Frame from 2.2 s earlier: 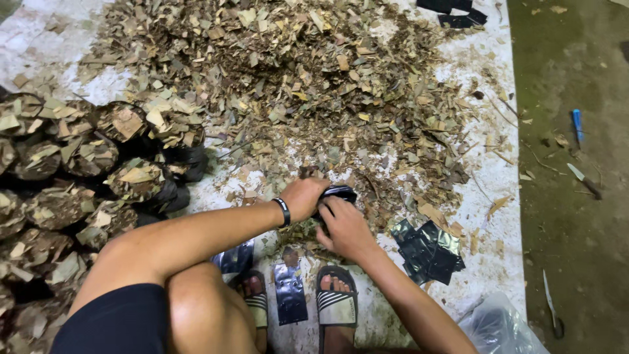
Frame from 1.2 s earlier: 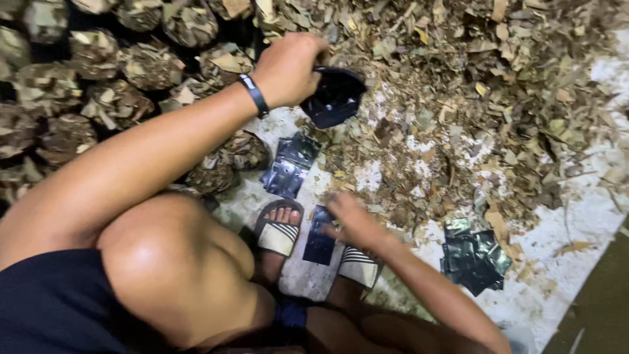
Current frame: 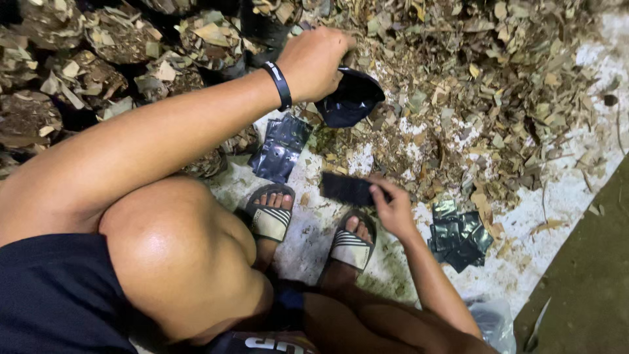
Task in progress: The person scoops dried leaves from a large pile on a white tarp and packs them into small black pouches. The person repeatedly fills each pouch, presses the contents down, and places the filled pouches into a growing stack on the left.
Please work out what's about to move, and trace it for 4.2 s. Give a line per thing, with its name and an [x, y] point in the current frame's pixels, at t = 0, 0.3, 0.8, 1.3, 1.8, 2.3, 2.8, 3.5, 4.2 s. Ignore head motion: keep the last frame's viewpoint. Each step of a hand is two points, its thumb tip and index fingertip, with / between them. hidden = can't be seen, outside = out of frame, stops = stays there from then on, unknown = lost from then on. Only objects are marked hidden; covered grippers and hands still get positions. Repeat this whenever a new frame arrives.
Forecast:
open black plastic pouch: [349, 98] [353, 102] [380, 134] [380, 170] [403, 183] [381, 178] [387, 175] [390, 169] [388, 131]
flat black plastic pouch: [348, 189] [331, 201] [300, 220] stops
left hand: [333, 70]/[341, 60] [336, 73]/[346, 63] [371, 112]/[375, 101] [384, 138]/[388, 137] [385, 177]/[397, 188] [375, 160]/[375, 157] [361, 165]/[359, 166] [365, 167]/[361, 164] [372, 120]/[392, 107]
right hand: [373, 188]/[368, 183] [332, 232]/[323, 220] [381, 192]/[382, 185] [382, 204]/[383, 193] [399, 202]/[403, 195] [383, 211]/[383, 199] [394, 205]/[394, 192] [394, 197]/[401, 186] [503, 76]/[527, 70]

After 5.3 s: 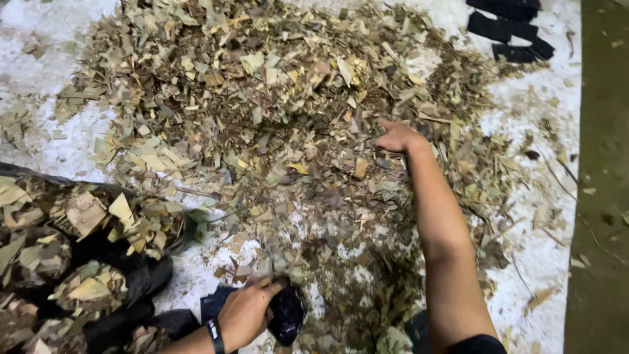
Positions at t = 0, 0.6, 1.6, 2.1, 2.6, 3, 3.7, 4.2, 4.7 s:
open black plastic pouch: [286, 313] outside outside [198, 345] [190, 351] [240, 346] [338, 327] [335, 333] [322, 335]
left hand: [264, 312]/[282, 282] outside/[249, 323] outside/[244, 342] [168, 336]/[180, 314] [163, 344]/[169, 325] [219, 336]/[226, 322] [322, 319]/[335, 300] [318, 320]/[320, 316] [309, 318]/[320, 312]
right hand: [371, 146]/[378, 120] [354, 203]/[365, 164] [294, 219]/[293, 203] [274, 283]/[262, 259] [251, 329]/[249, 311] [346, 327]/[328, 308] [390, 338]/[386, 314] outside/[350, 345] [375, 336]/[391, 303]

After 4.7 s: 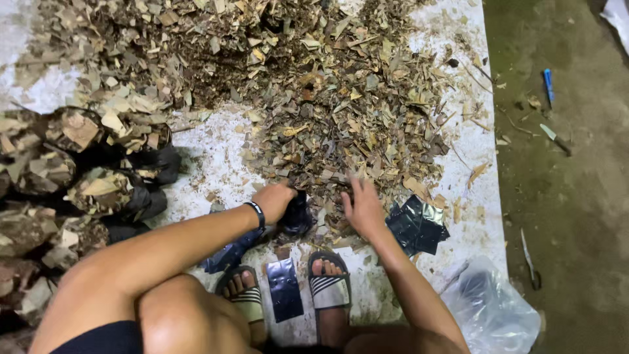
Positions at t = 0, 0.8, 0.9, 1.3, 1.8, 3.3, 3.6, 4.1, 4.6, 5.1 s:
open black plastic pouch: [296, 214] [289, 217] [290, 217] [295, 216] [294, 213] [306, 214] [307, 210] [307, 206] [306, 209] [303, 212]
handful of dried leaves: hidden [343, 179] [344, 182] hidden hidden [311, 203] [309, 203] hidden hidden hidden
left hand: [282, 202]/[291, 198] [278, 206]/[283, 203] [279, 207]/[284, 204] [277, 211]/[283, 203] [278, 213]/[283, 202] [295, 206]/[293, 198] [296, 210]/[306, 191] [299, 210]/[309, 187] [295, 215]/[306, 196] [291, 214]/[308, 190]
right hand: [336, 200]/[345, 171] [350, 181]/[357, 171] [349, 182]/[371, 157] [330, 206]/[343, 160] [342, 197]/[330, 186] [311, 231]/[307, 198] [320, 216]/[314, 205] [316, 210]/[307, 202] [317, 210]/[306, 204] [317, 219]/[302, 210]

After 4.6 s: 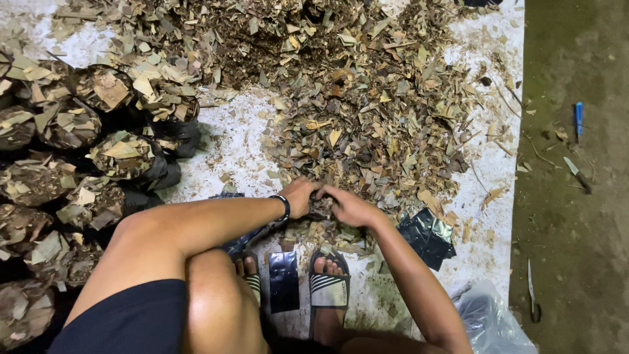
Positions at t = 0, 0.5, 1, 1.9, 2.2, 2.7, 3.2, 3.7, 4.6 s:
open black plastic pouch: [319, 205] [315, 207] [315, 199] [317, 212] [310, 203] [313, 202] [309, 213] [313, 205] [316, 208]
left hand: [307, 208]/[320, 192] [303, 207]/[322, 186] [304, 206]/[321, 184] [310, 212]/[326, 194] [304, 208]/[293, 203] [297, 206]/[291, 201] [304, 204]/[313, 198] [296, 202]/[308, 189] [301, 203]/[311, 191]
right hand: [331, 207]/[320, 199] [329, 215]/[315, 205] [322, 204]/[321, 181] [323, 220]/[319, 211] [319, 211]/[317, 196] [320, 229]/[302, 209] [320, 214]/[309, 208] [341, 217]/[340, 161] [348, 220]/[364, 185]

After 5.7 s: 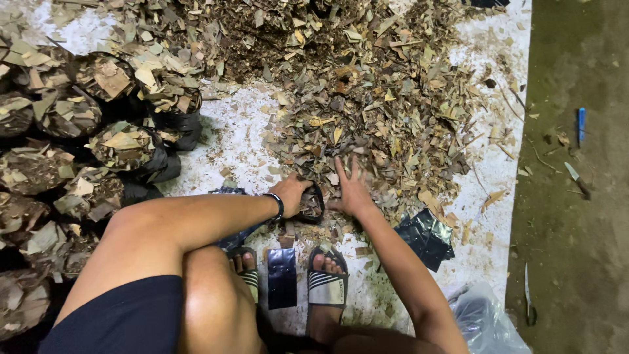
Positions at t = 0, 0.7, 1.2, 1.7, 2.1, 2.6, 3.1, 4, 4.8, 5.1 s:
handful of dried leaves: hidden [351, 164] [352, 170] [320, 196] hidden hidden hidden hidden hidden hidden
left hand: [297, 206]/[310, 184] [294, 199]/[313, 183] [310, 200]/[320, 179] [310, 201]/[311, 187] [309, 199]/[321, 180] [318, 203]/[321, 181] [311, 204]/[321, 180] [305, 202]/[306, 191] [300, 194]/[316, 177] [297, 194]/[316, 178]
right hand: [328, 208]/[336, 159] [355, 187]/[341, 174] [356, 177]/[355, 173] [325, 211]/[320, 185] [326, 209]/[317, 199] [320, 208]/[317, 200] [318, 206]/[317, 203] [313, 206]/[310, 206] [314, 212]/[311, 193] [312, 250]/[302, 227]

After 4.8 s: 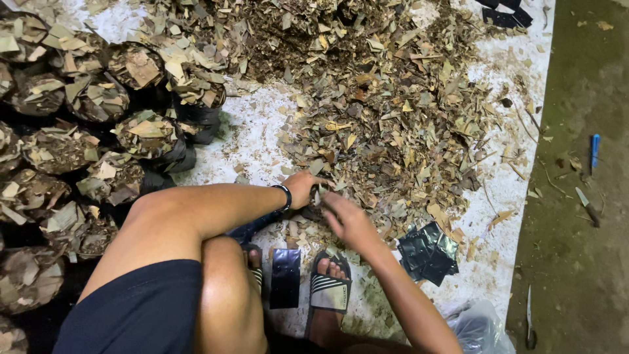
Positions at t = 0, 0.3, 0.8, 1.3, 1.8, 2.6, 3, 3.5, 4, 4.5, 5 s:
left hand: [310, 196]/[327, 181] [307, 196]/[327, 182] [310, 199]/[327, 184] [311, 197]/[314, 175] [304, 197]/[310, 182] [298, 204]/[291, 204] [300, 201]/[309, 183] [297, 199]/[306, 184] [302, 201]/[313, 183] [302, 205]/[308, 191] [303, 208]/[316, 191]
right hand: [325, 214]/[323, 196] [319, 252]/[311, 228] [314, 232]/[315, 202] [311, 228]/[312, 209] [330, 214]/[339, 196] [318, 215]/[314, 209] [322, 215]/[314, 207] [311, 219]/[311, 196] [310, 215]/[307, 207] [313, 215]/[309, 207] [311, 236]/[309, 215]

